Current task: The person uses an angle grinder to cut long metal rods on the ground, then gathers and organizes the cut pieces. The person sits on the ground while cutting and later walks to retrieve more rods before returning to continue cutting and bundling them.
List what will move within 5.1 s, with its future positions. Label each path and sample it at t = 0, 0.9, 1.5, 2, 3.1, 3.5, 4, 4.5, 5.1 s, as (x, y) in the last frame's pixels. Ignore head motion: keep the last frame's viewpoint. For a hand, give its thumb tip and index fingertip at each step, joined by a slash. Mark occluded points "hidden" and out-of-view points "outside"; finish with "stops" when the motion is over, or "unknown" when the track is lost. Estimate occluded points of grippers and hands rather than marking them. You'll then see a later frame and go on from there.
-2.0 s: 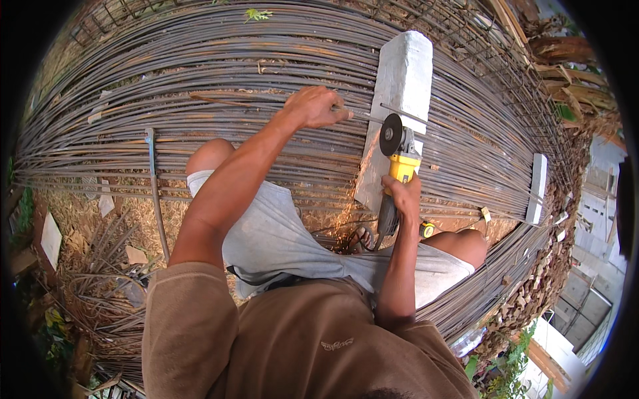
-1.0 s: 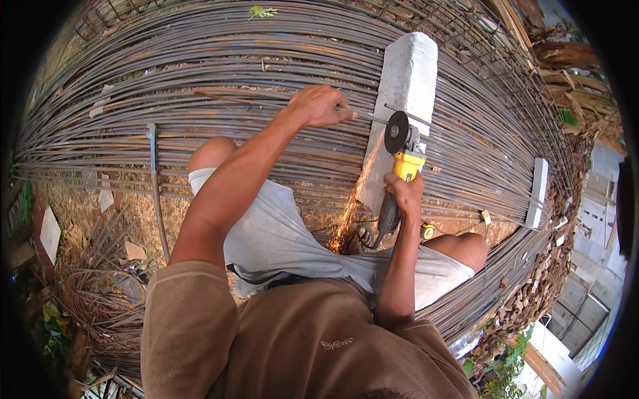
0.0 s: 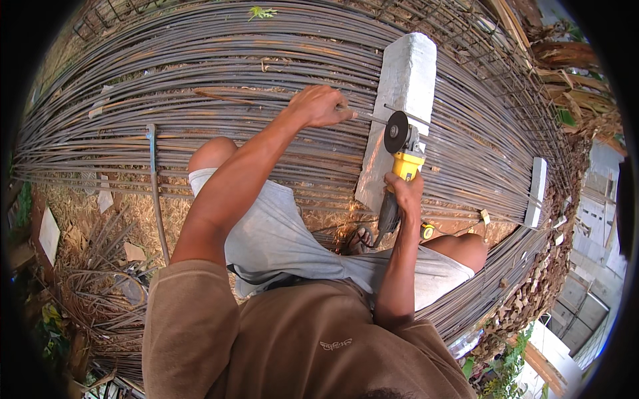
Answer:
yellow angle grinder: (406, 168) (405, 165) (405, 164) (405, 166) (405, 168) (411, 178) (456, 207) (453, 202) (486, 239)
steel rod with hooked end: (301, 102) (300, 102) (301, 102) (300, 102) (297, 103) (267, 48) (226, 32) (244, 47) (244, 47)
left hand: (355, 118)/(341, 108) (355, 119)/(341, 108) (355, 119)/(339, 107) (355, 117)/(338, 107) (350, 117)/(333, 107) (322, 52)/(300, 51) (253, 31)/(238, 29) (219, 73)/(204, 77) (453, 141)/(445, 126)
right hand: (388, 175)/(395, 168) (388, 175)/(394, 169) (388, 172)/(395, 166) (388, 175)/(394, 170) (389, 172)/(397, 164) (394, 182)/(401, 175) (442, 206)/(444, 201) (440, 200)/(439, 198) (479, 236)/(475, 233)

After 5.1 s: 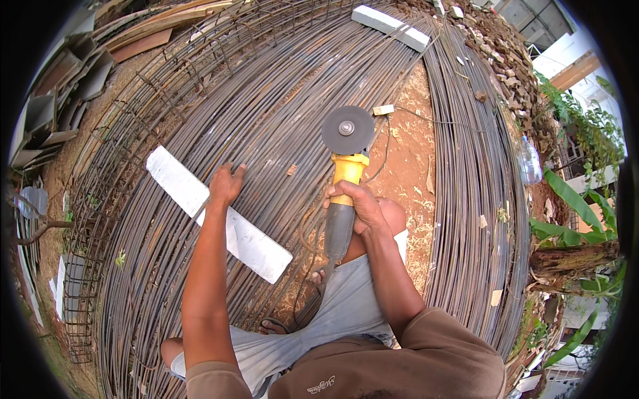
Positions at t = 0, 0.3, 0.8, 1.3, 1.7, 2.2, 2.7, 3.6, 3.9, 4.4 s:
yellow angle grinder: (347, 174) (342, 170) (343, 172) (343, 172) (344, 170) (343, 173) (332, 172) (323, 180) (325, 168) (501, 148)
long straight steel rod: (250, 143) (250, 141) (250, 138) (250, 145) (257, 147) (267, 161) (261, 155) (256, 157) (311, 116) (311, 116)
left hand: (242, 165)/(231, 163) (234, 170)/(232, 169) (233, 172)/(230, 167) (236, 172)/(232, 169) (241, 168)/(243, 179) (255, 175)/(239, 178) (255, 183)/(242, 185) (243, 185)/(240, 183) (234, 183)/(229, 178) (185, 355)/(182, 360)
right hand: (334, 188)/(332, 188) (330, 184)/(327, 183) (331, 181)/(329, 184) (330, 186)/(329, 186) (330, 183)/(328, 184) (327, 184)/(327, 184) (320, 186)/(321, 187) (312, 193)/(312, 195) (315, 186)/(314, 186) (493, 160)/(482, 168)

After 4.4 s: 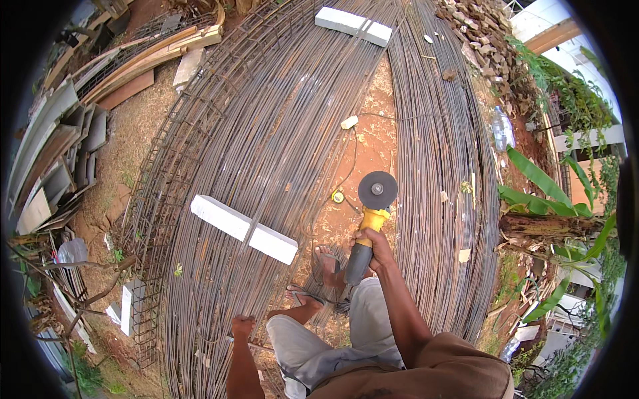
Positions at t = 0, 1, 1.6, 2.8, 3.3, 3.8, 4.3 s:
yellow angle grinder: (372, 221) (415, 228) (380, 293) (511, 303) (526, 218) (536, 125) (525, 53)
left hand: (253, 313)/(251, 316) (374, 310)/(353, 299) (343, 367)/(326, 344) (304, 310)/(310, 301) (297, 189)/(294, 199) (526, 92)/(523, 88) (545, 75)/(540, 77)
right hand: (362, 231)/(360, 232) (393, 230)/(389, 229) (359, 293)/(355, 289) (505, 295)/(501, 291) (522, 212)/(518, 212) (534, 126)/(524, 120) (525, 55)/(509, 50)

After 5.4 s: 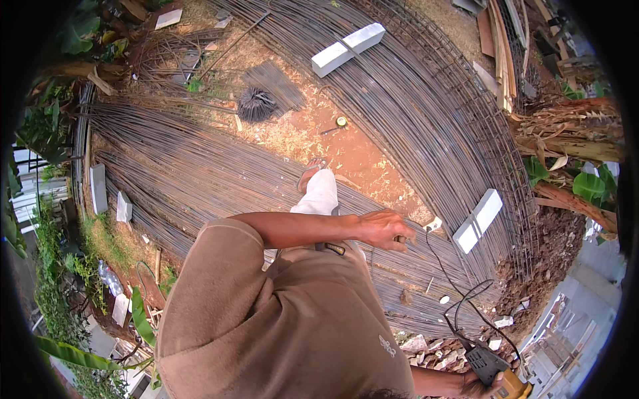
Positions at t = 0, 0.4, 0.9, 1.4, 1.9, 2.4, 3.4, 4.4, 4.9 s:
yellow angle grinder: (502, 379) (468, 247) (418, 136) (386, 125) (380, 145) (354, 129) (350, 165) hidden hidden
left hand: (403, 248)/(414, 242) (327, 165)/(336, 162) (297, 154)/(296, 148) (314, 132)/(314, 129) (320, 152)/(318, 149) (283, 138)/(277, 138) (272, 82)/(271, 75) (263, 90)/(258, 84) (257, 90)/(254, 83)
right hand: (503, 371)/(516, 361) (456, 241)/(459, 235) (408, 150)/(416, 140) (384, 142)/(392, 136) (367, 156)/(376, 157) (343, 143)/(358, 143) (343, 172)/(350, 176) (348, 157)/(352, 159) (353, 157)/(356, 159)

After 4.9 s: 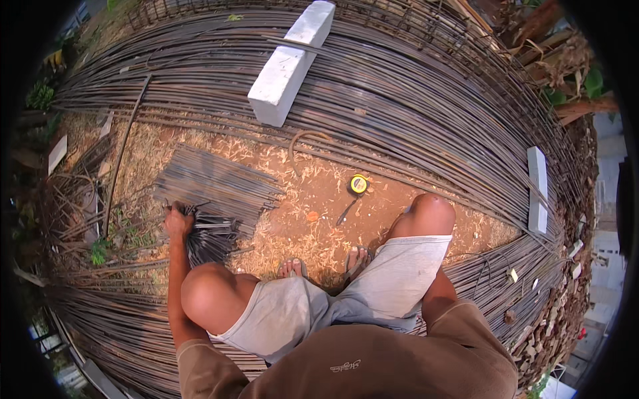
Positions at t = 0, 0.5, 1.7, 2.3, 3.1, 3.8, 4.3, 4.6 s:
bundle of bent steel stirrups: (210, 237) (207, 238) (226, 295) (231, 288) (226, 262) (220, 271) (227, 268) (221, 269)
left hand: (185, 219)/(174, 209) (193, 220)/(185, 213) (190, 300)/(173, 303) (196, 292)/(193, 299) (213, 228)/(193, 224) (206, 245)/(202, 239) (223, 234)/(209, 230) (211, 241)/(205, 232)
right hand: (413, 237)/(416, 236) (470, 182)/(470, 178) (240, 281)/(243, 259) (252, 276)/(260, 273) (219, 240)/(213, 235) (228, 259)/(220, 255) (234, 254)/(222, 248) (233, 261)/(220, 256)

